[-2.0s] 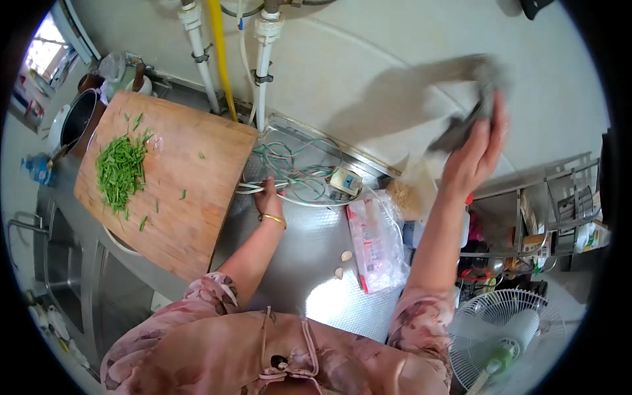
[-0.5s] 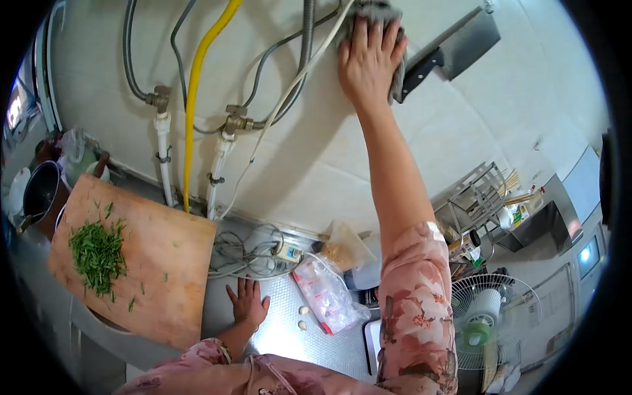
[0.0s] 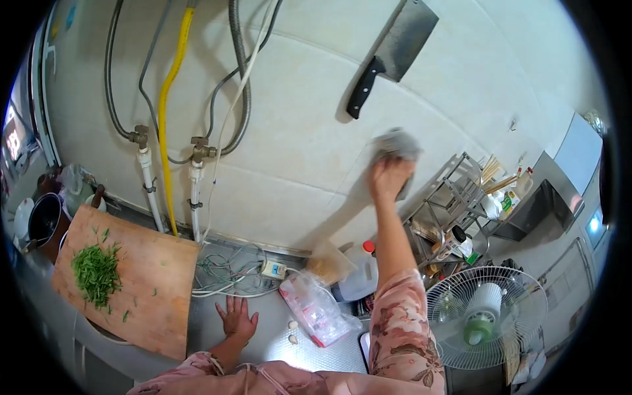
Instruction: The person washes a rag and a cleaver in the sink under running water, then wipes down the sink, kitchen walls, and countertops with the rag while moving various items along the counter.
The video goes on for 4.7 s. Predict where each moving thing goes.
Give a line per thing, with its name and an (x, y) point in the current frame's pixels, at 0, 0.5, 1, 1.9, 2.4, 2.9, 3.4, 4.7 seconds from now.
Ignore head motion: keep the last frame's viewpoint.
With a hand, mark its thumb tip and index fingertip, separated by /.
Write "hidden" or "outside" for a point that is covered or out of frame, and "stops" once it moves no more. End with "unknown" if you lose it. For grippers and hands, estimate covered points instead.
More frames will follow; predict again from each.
gray rag: (395, 153) (468, 90) (482, 63) outside (287, 98) (438, 123) (364, 210) (391, 327)
right hand: (379, 160)/(393, 146) (452, 92)/(464, 87) (478, 57)/(484, 51) outside (260, 124)/(259, 99) (423, 115)/(443, 110) (362, 191)/(376, 205) (402, 325)/(401, 316)

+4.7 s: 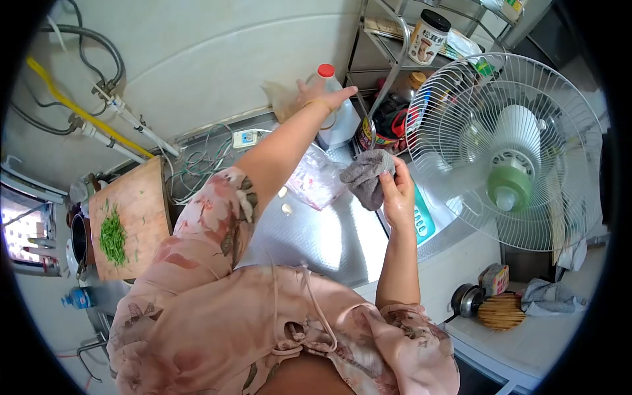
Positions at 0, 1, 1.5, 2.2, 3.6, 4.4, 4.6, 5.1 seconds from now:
gray rag: (367, 176) (342, 141) (333, 119) (356, 213) (276, 265) (246, 241) (290, 275) (287, 270)
plastic jug with red cap: (334, 111) (291, 117) (296, 112) (329, 111) stops
clear bag of tan grains: (284, 101) hidden hidden (287, 90) (291, 120) stops
left hand: (351, 91)/(314, 80) (277, 102)/(268, 104) (287, 95)/(275, 97) (339, 85)/(325, 84) (243, 210)/(234, 199) (217, 286)/(206, 276) (222, 281)/(212, 269) (248, 265)/(239, 250)
right hand: (382, 171)/(380, 156) (349, 151)/(350, 135) (332, 132)/(326, 123) (342, 221)/(351, 202) (263, 277)/(254, 265) (230, 246)/(226, 229) (280, 290)/(272, 276) (283, 285)/(278, 269)

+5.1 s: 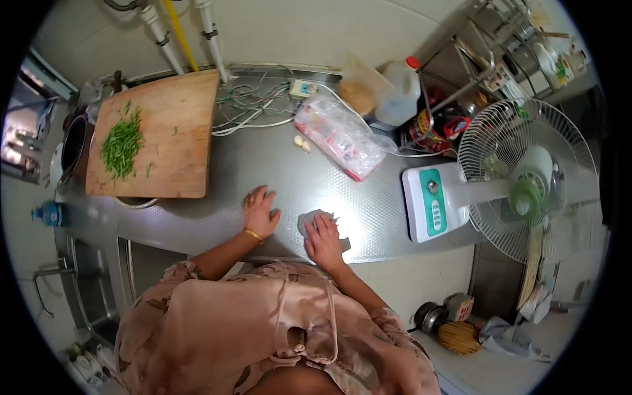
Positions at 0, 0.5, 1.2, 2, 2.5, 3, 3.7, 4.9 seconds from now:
gray rag: (319, 226) (367, 211) (371, 207) (372, 208) (388, 181) (394, 174) (442, 243) (386, 239)
clear plastic bag with pink package: (341, 135) (341, 135) (341, 135) (341, 135) (348, 135) (347, 124) (352, 126) (352, 126)
left hand: (277, 212)/(272, 194) (293, 115)/(291, 99) (305, 81)/(302, 75) (300, 85)/(296, 82) (356, 165)/(360, 132) (357, 156)/(368, 130) (304, 245)/(296, 219) (301, 244)/(293, 220)
right hand: (309, 241)/(310, 223) (357, 220)/(366, 204) (359, 216)/(367, 200) (359, 216)/(368, 200) (375, 182)/(389, 171) (382, 176)/(395, 164) (439, 242)/(447, 237) (379, 237)/(377, 232)

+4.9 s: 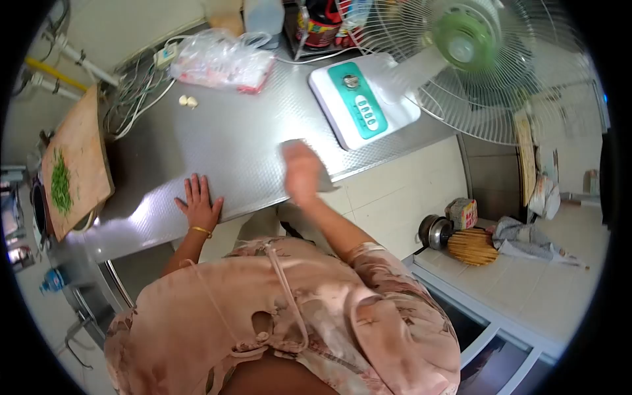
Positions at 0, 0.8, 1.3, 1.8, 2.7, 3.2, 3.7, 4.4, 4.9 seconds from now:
gray rag: (303, 162) (408, 141) (407, 151) (418, 141) (436, 124) (459, 118) (447, 99) (457, 95) (446, 85)
white and green electric fan: (444, 54) (428, 50) (366, 46) (262, 88) (329, 79) (312, 86) stops
crumpled beige cloth: hidden (424, 89) (424, 89) (424, 89) (424, 89) (433, 83) (395, 70) (382, 70) (382, 70)
steel oil pot with spout: hidden hidden (423, 63) (423, 63) (423, 63) (423, 63) (423, 63) (422, 61) (401, 78)
left hand: (220, 199)/(202, 178) (329, 87)/(314, 76) (305, 100)/(293, 95) (260, 148)/(241, 149) (344, 188)/(334, 175) (432, 108)/(426, 92) (390, 89)/(388, 80) (432, 82)/(428, 84) (398, 97)/(396, 101)
right hand: (294, 162)/(289, 157) (417, 129)/(421, 121) (399, 130)/(404, 111) (350, 130)/(350, 106) (437, 126)/(439, 117) (457, 118)/(459, 113) (447, 107)/(443, 95) (452, 97)/(454, 85) (440, 87)/(443, 77)

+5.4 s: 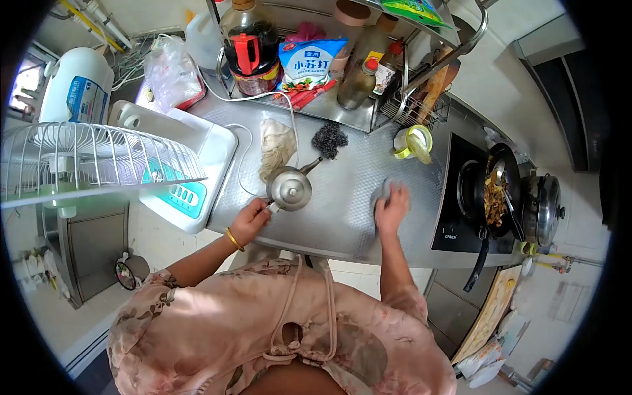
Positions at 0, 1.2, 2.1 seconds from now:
gray rag: (390, 198) (365, 217) (386, 221)
steel oil pot with spout: (289, 188) (338, 172) (341, 173)
steel wool scrubber: (330, 139) (330, 139) (297, 131)
left hand: (268, 212)/(267, 215) (321, 199)/(321, 200) (287, 139)/(295, 125)
right hand: (383, 200)/(393, 184) (360, 220)/(369, 206) (375, 224)/(383, 214)

